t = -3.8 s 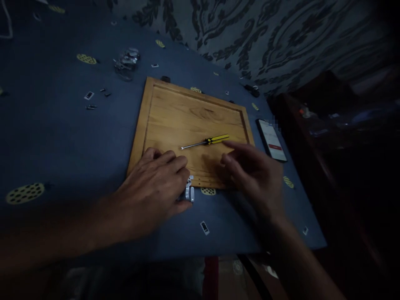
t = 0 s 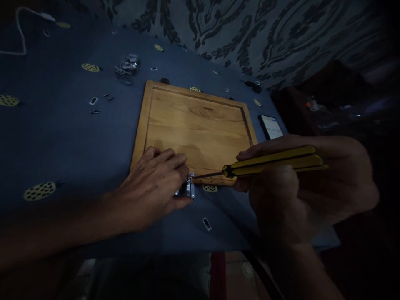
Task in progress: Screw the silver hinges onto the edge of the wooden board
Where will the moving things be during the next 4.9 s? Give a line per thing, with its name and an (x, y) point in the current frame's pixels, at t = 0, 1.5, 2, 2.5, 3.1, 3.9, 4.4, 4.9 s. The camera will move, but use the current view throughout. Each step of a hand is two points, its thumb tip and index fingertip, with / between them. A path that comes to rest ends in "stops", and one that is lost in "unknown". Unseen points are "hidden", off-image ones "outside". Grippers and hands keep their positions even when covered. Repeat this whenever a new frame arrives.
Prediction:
yellow and black screwdriver: (250, 167) (236, 173) (249, 170) (242, 170) (233, 171) (254, 170) (246, 173) (239, 174)
right hand: (249, 158)/(257, 150) (239, 175)/(255, 142) (256, 172)/(267, 145) unknown

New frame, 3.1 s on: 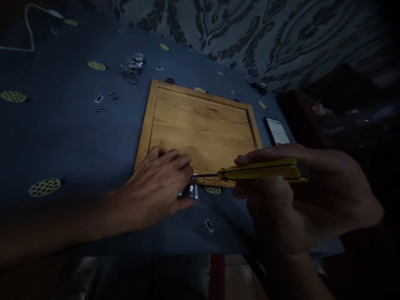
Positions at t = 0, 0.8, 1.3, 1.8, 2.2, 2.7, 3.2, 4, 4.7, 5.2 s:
yellow and black screwdriver: (241, 173) (264, 173) (255, 177) (248, 177) (242, 178) (242, 177) (243, 180) (240, 182) (251, 175) (243, 176)
right hand: (239, 170)/(256, 150) (300, 170)/(311, 150) (278, 167)/(273, 166) unknown

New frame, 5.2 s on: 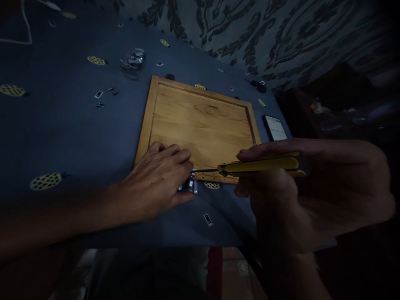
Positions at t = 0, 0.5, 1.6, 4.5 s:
yellow and black screwdriver: (242, 168) (238, 171) (264, 172) (251, 173)
right hand: (238, 166)/(261, 151) (239, 171)/(268, 141) (271, 164)/(282, 146) (249, 170)/(271, 139)

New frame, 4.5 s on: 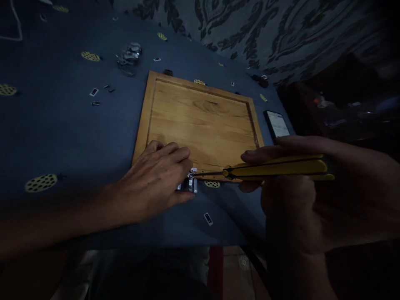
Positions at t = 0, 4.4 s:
yellow and black screwdriver: (253, 172) (244, 180)
right hand: (251, 169)/(276, 135) (225, 186)/(263, 166)

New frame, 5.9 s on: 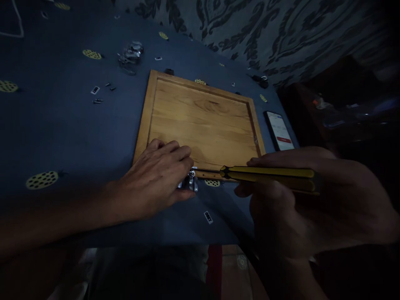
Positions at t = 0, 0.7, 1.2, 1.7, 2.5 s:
yellow and black screwdriver: hidden (241, 172) (241, 171) (250, 174) (243, 170)

